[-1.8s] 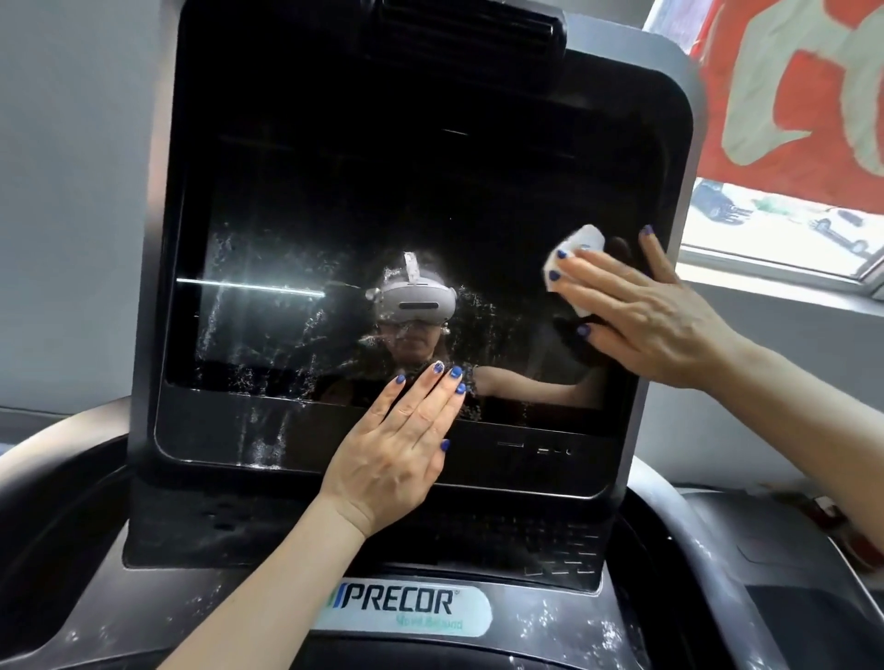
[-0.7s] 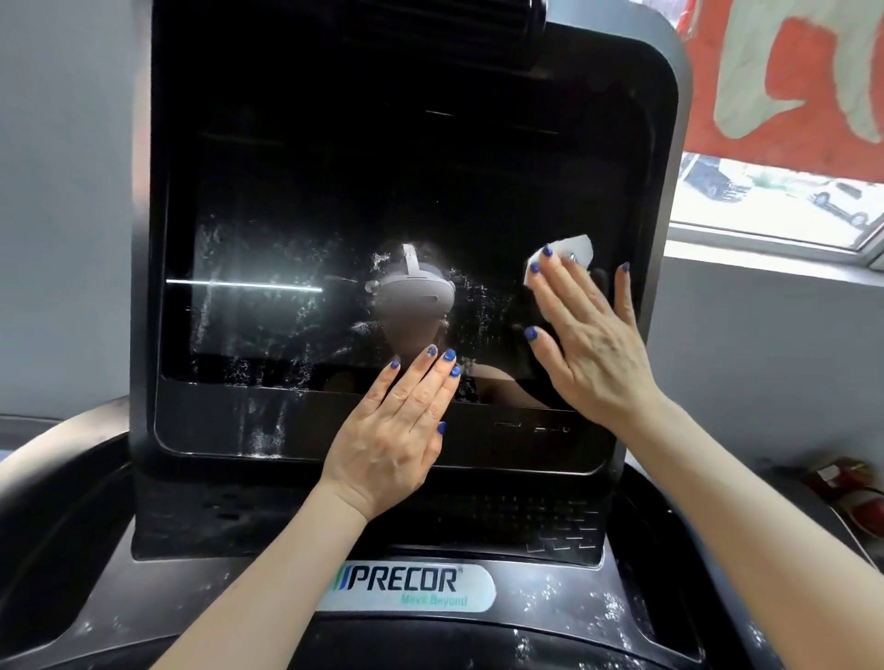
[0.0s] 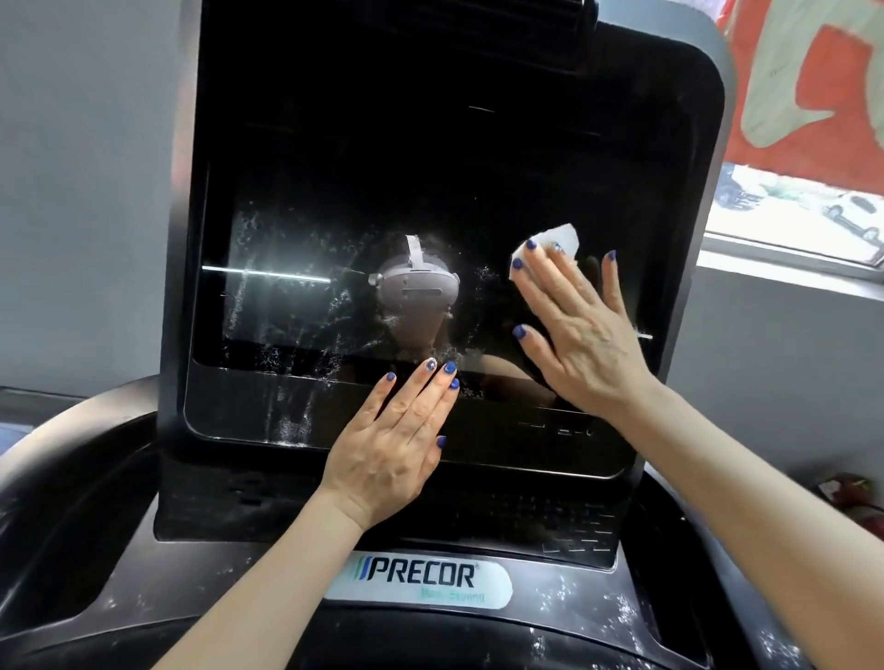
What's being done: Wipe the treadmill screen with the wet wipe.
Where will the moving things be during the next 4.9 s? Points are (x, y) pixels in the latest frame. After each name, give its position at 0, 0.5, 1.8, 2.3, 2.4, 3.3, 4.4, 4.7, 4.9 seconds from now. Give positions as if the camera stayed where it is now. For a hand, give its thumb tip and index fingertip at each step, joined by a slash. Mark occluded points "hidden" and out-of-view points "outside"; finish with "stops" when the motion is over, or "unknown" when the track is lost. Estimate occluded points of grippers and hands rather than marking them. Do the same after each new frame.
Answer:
white wet wipe: (546, 250) (522, 235) (495, 228) (463, 264) (479, 266) (389, 203) (247, 200) (303, 230) (397, 243)
left hand: (433, 423)/(446, 373) (414, 428)/(425, 376) (404, 432)/(412, 378) (396, 434)/(406, 380) (381, 434)/(387, 378) (235, 353)/(237, 290) (203, 353)/(191, 293) (203, 356)/(195, 298) (201, 355)/(196, 299)
right hand: (522, 320)/(523, 259) (521, 302)/(503, 247) (498, 297)/(476, 241) (476, 327)/(444, 277) (488, 327)/(461, 279) (395, 275)/(372, 217) (265, 270)/(236, 213) (326, 289)/(291, 239) (417, 307)/(380, 250)

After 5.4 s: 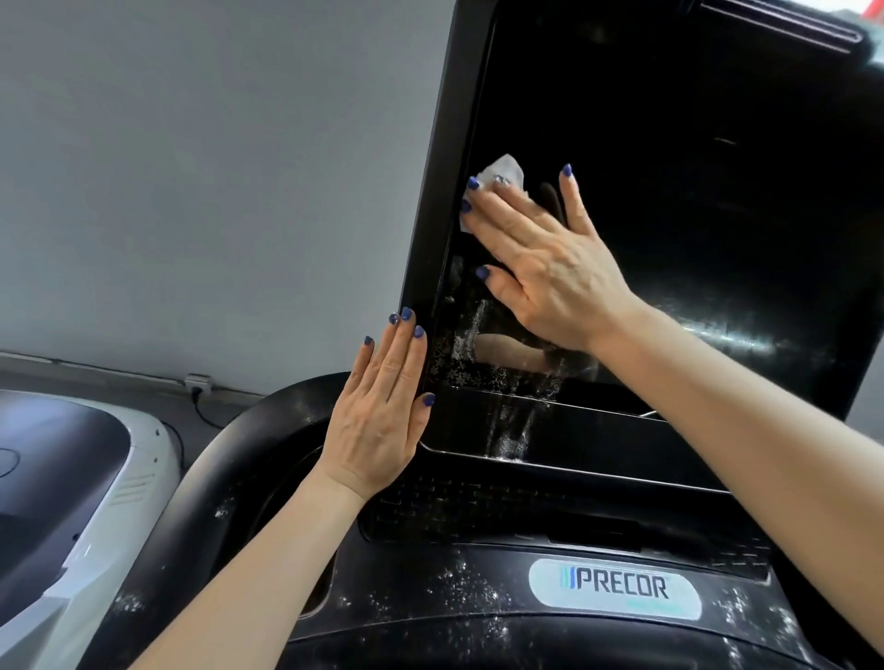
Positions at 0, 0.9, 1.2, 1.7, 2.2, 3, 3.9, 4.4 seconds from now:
white wet wipe: (493, 189) (501, 240) (486, 319) (521, 288) (516, 303) (548, 363) (586, 361) (609, 330)
left hand: (425, 380)/(410, 323) (421, 383)/(408, 327) (420, 383)/(407, 327) (425, 381)/(412, 324) (447, 369)/(439, 308) (449, 371)/(442, 313) (472, 386)/(470, 323) (464, 387)/(460, 328)
right hand: (487, 260)/(473, 195) (508, 304)/(483, 246) (490, 396)/(468, 333) (528, 346)/(503, 299) (530, 303)/(519, 288) (537, 437)/(525, 370) (595, 430)/(566, 371) (602, 407)/(588, 338)

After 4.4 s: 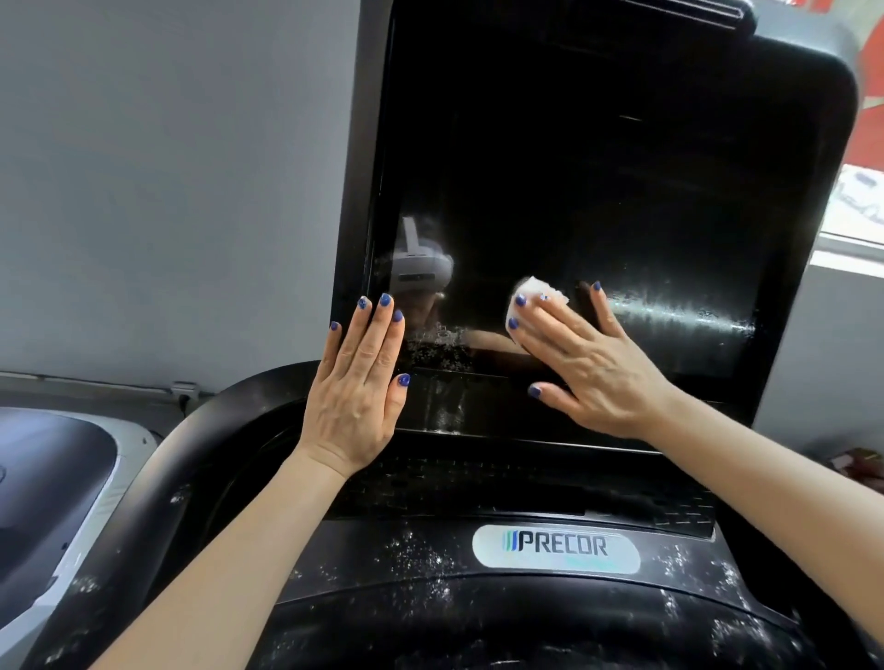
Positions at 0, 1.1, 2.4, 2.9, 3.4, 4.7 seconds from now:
white wet wipe: (535, 304) (470, 381) (553, 418) (557, 289) (573, 260) (585, 351)
left hand: (398, 365)/(390, 308) (355, 409)/(344, 355) (394, 422)/(385, 362) (473, 430)/(464, 375) (476, 429)/(466, 375) (519, 420)/(514, 367)
right hand: (532, 377)/(516, 313) (485, 444)/(449, 389) (563, 476)/(533, 421) (564, 346)/(538, 294) (592, 313)/(557, 269) (606, 402)/(570, 360)

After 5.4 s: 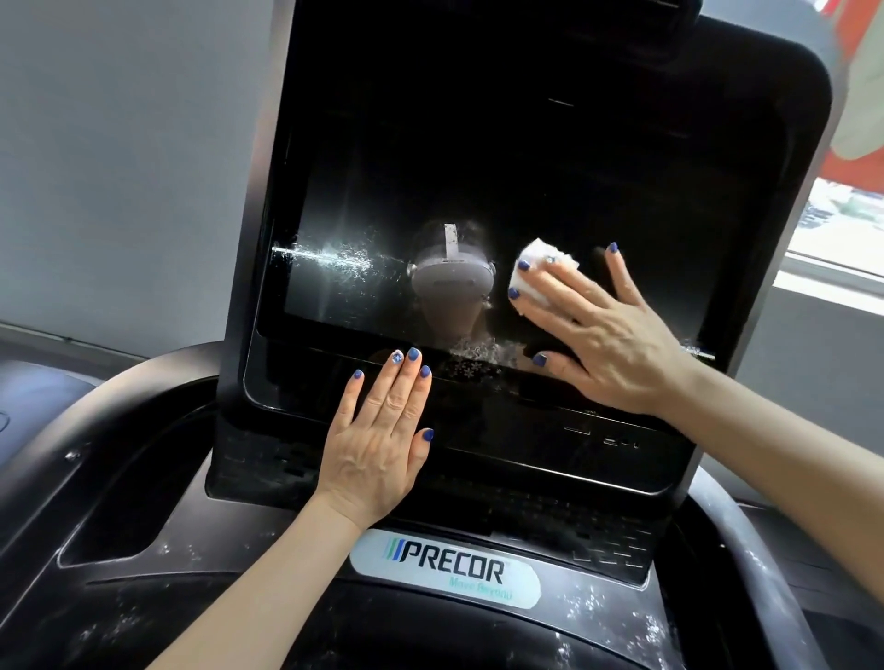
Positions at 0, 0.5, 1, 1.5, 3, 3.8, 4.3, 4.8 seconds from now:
white wet wipe: (543, 269) (533, 217) (571, 292) (617, 283) (604, 389) (701, 312) (679, 390) (676, 458)
left hand: (424, 419)/(418, 361) (422, 419)/(417, 361) (466, 447)/(465, 389) (470, 447)/(465, 391) (506, 453)/(512, 397) (506, 452)/(510, 395) (507, 451)/(511, 396) (498, 457)/(503, 398)
right hand: (538, 343)/(517, 283) (535, 288)/(511, 228) (551, 365)/(545, 301) (613, 349)/(592, 291) (608, 460)/(582, 402) (705, 377)/(682, 318) (661, 462)/(656, 394) (702, 520)/(665, 460)

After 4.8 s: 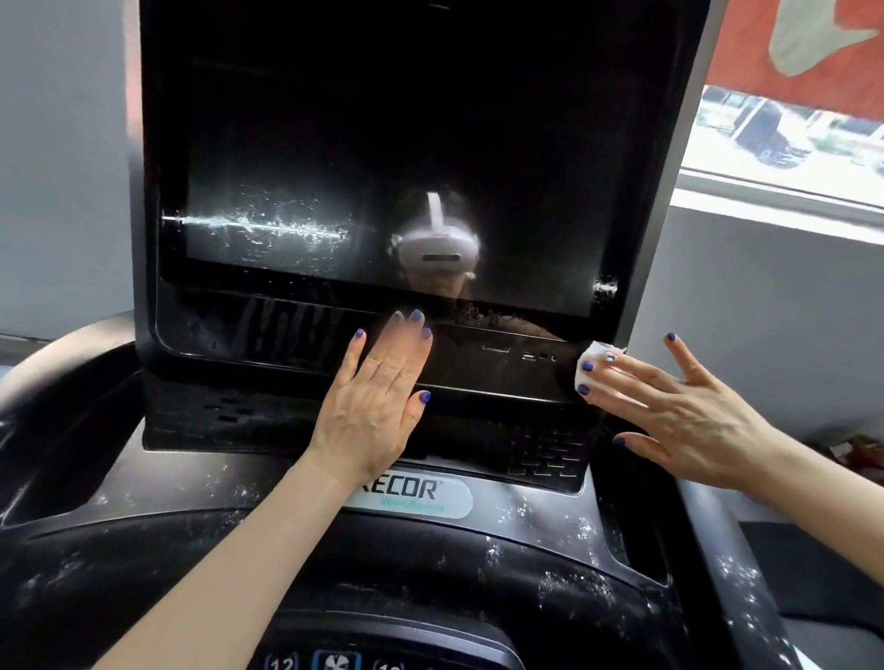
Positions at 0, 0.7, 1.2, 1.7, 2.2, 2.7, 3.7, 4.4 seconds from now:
white wet wipe: (597, 369) (494, 358) (387, 331) (479, 358) (470, 391) (374, 376) (274, 363) (496, 393)
left hand: (420, 382)/(419, 324) (354, 394)/(356, 338) (320, 400)/(320, 342) (320, 401)/(321, 343) (265, 399)/(255, 338) (206, 394)/(195, 330) (176, 387)/(169, 326) (335, 406)/(351, 350)
right hand: (622, 424)/(586, 372) (515, 414)/(475, 364) (404, 395)/(367, 340) (493, 421)/(456, 364) (492, 451)/(457, 396) (395, 429)/(361, 381) (293, 420)/(265, 370) (518, 442)/(481, 397)

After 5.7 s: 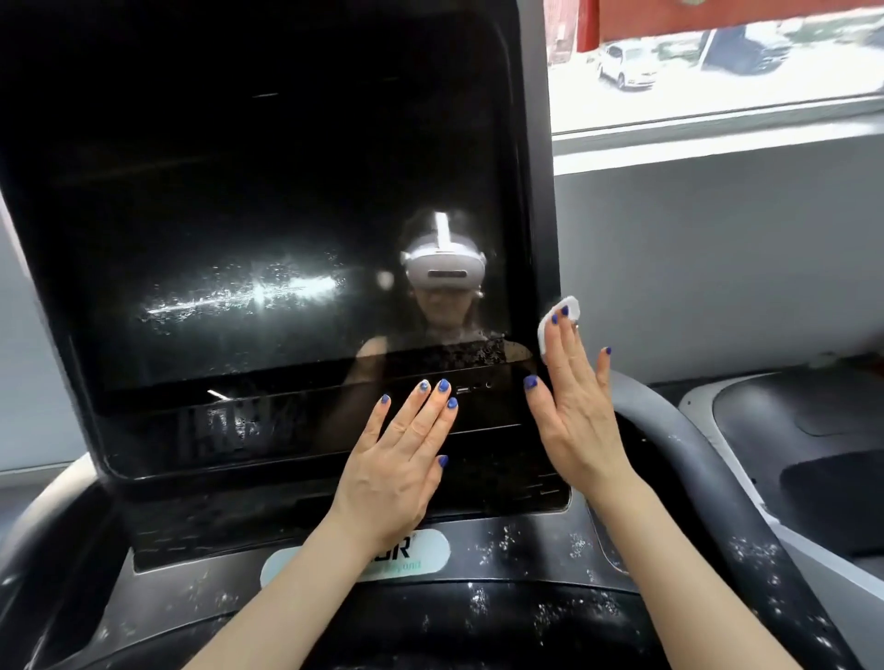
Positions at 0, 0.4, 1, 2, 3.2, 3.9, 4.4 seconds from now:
white wet wipe: (558, 323) (551, 291) (548, 217) (520, 128) outside outside outside
left hand: (435, 447)/(445, 394) (436, 449)/(446, 395) (474, 250)/(491, 182) (434, 39)/outside (422, 36)/outside (336, 31)/outside (331, 30)/outside
right hand: (530, 373)/(555, 313) (522, 344)/(548, 280) (515, 268)/(545, 204) (491, 192)/(519, 117) outside outside outside

